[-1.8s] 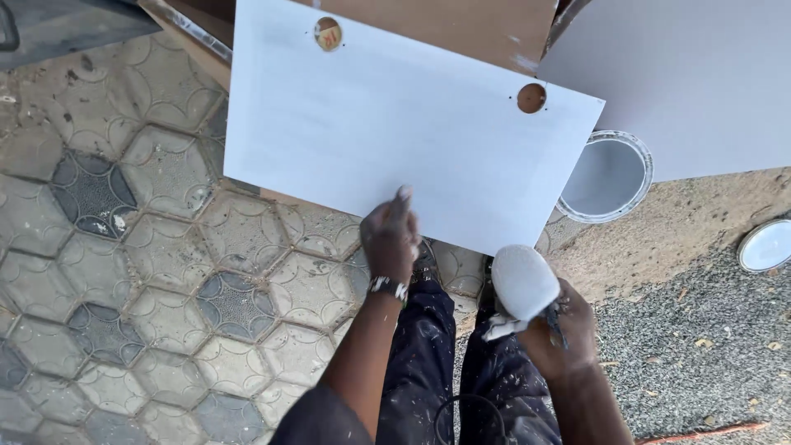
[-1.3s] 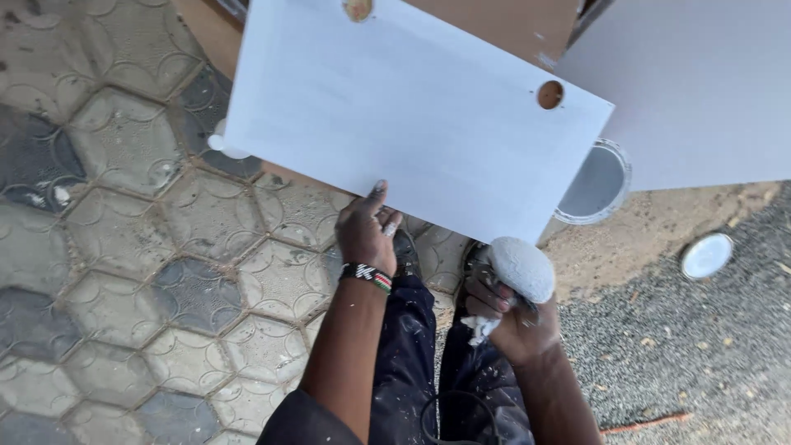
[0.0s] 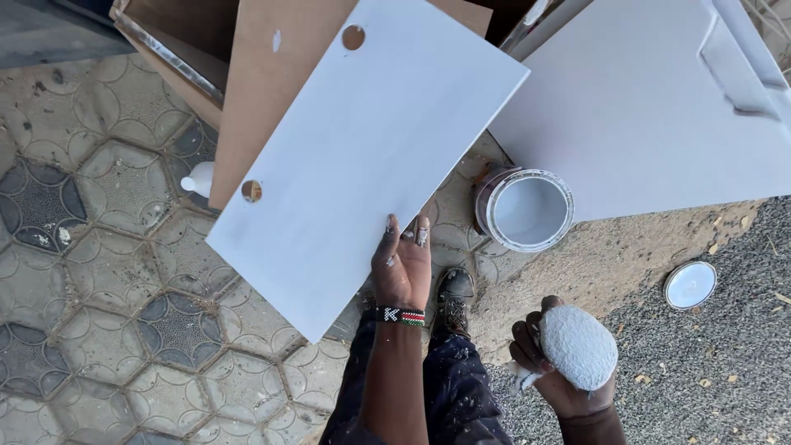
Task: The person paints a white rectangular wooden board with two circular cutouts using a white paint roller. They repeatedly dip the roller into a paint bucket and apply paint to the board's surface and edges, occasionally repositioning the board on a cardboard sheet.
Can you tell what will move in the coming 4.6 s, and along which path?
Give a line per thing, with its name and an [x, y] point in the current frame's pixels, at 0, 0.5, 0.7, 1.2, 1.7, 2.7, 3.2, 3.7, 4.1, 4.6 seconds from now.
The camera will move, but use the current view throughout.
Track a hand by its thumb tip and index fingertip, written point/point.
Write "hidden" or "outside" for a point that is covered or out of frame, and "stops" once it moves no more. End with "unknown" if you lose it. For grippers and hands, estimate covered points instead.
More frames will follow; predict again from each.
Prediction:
white board with two circular cutouts: [365, 161] [395, 153] [386, 146] [386, 133] [386, 133] [386, 133] [386, 133] [386, 133] [386, 133] [386, 144]
white sponge paint applicator: [573, 349] [595, 300] [580, 281] [523, 206] [519, 201] [515, 196] [516, 210] [516, 215] [531, 218] [508, 152]
left hand: [391, 223]/[389, 211] [434, 209]/[464, 189] [433, 202]/[456, 184] [486, 226]/[475, 222] [490, 216]/[479, 215] [471, 209]/[476, 214] [469, 206]/[476, 209] [466, 207]/[475, 209] [486, 214]/[488, 216] [434, 128]/[409, 183]
right hand: [573, 331]/[539, 307] [618, 316]/[613, 287] [615, 276]/[600, 277] [514, 203]/[525, 200] [517, 204]/[520, 207] [514, 205]/[519, 201] [524, 198]/[524, 202] [518, 203]/[516, 206] [538, 206]/[531, 206] [515, 160]/[517, 142]

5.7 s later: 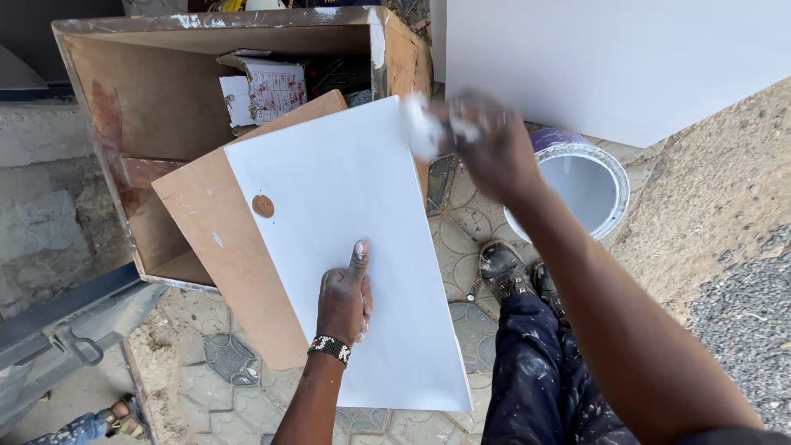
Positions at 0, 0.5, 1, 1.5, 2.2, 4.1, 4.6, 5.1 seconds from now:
white sponge paint applicator: [429, 127] [399, 52] [393, 119] [431, 82] [437, 84] hidden [428, 121] [432, 147]
right hand: [439, 133]/[432, 116] [407, 65]/[400, 42] [413, 137]/[423, 130] [440, 89]/[427, 61] [453, 86]/[441, 60] unknown

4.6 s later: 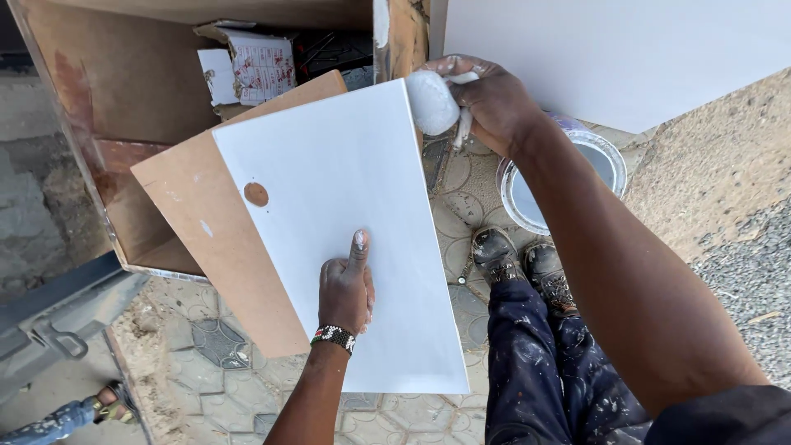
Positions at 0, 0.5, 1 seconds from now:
white sponge paint applicator: [435, 103] [439, 130] [457, 198]
right hand: [442, 98]/[424, 73] [445, 110]/[424, 104] [469, 174]/[453, 164]

